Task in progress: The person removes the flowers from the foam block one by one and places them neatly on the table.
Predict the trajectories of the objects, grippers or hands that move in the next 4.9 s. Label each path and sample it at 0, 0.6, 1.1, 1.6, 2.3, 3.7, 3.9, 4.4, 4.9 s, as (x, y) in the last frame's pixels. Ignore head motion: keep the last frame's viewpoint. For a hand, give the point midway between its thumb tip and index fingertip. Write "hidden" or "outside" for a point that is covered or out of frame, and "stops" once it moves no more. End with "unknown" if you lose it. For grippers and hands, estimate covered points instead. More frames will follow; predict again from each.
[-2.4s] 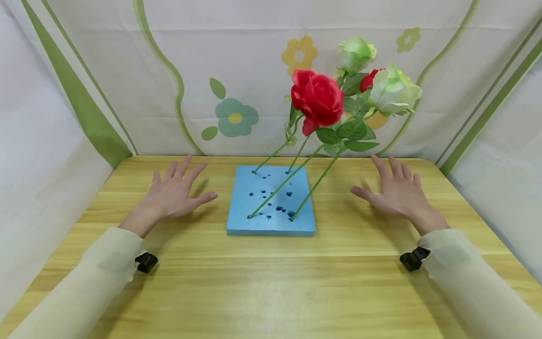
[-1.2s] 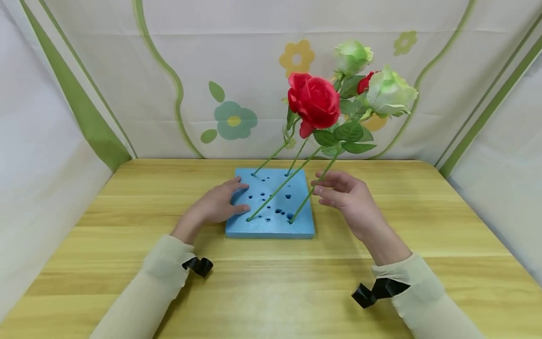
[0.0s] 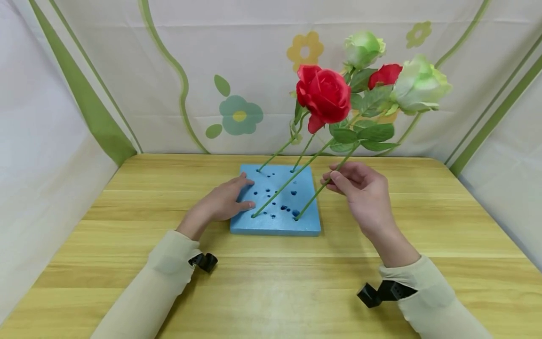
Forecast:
pale green-white rose: (357, 147) (377, 141) (384, 144) (380, 153) (374, 167) (351, 192) (350, 193) stops
right hand: (332, 172) (348, 164) (362, 160) (362, 161) (365, 171) (350, 188) stops

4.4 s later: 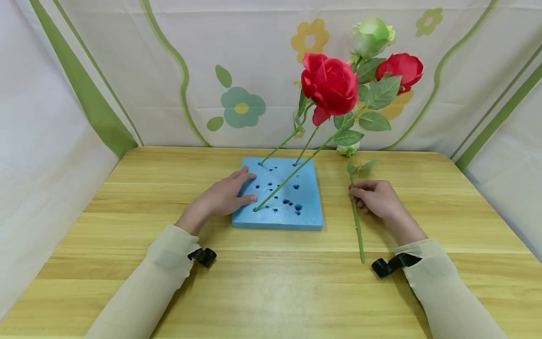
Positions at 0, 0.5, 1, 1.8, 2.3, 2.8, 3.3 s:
right hand: (352, 188) (353, 186) (356, 182) (353, 171) (329, 175) (308, 183) (301, 176)

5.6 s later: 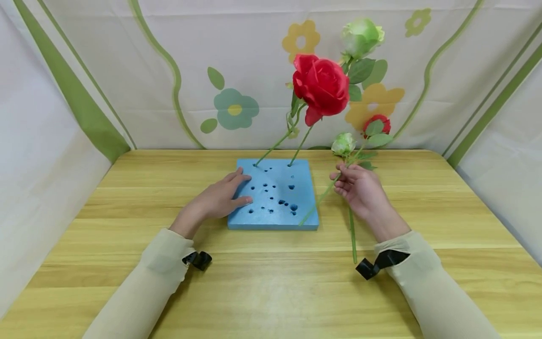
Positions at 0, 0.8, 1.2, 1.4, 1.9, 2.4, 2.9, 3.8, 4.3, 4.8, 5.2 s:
smaller red rose: (345, 168) (336, 174) (334, 177) (335, 178) (335, 181) (338, 182) (354, 188) (351, 197) stops
right hand: (342, 166) (328, 178) (327, 184) (327, 186) (327, 190) (330, 192) (349, 199) (346, 198) (340, 181) (320, 142) (311, 120)

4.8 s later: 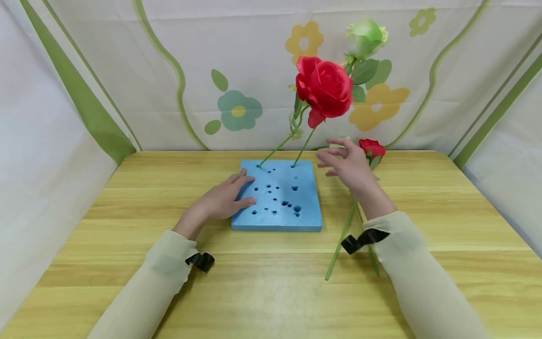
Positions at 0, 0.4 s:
right hand: (324, 143) (314, 121)

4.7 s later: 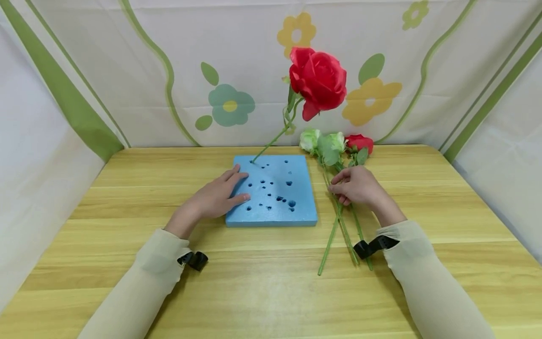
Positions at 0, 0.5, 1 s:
right hand: (330, 188) (328, 182) (307, 156)

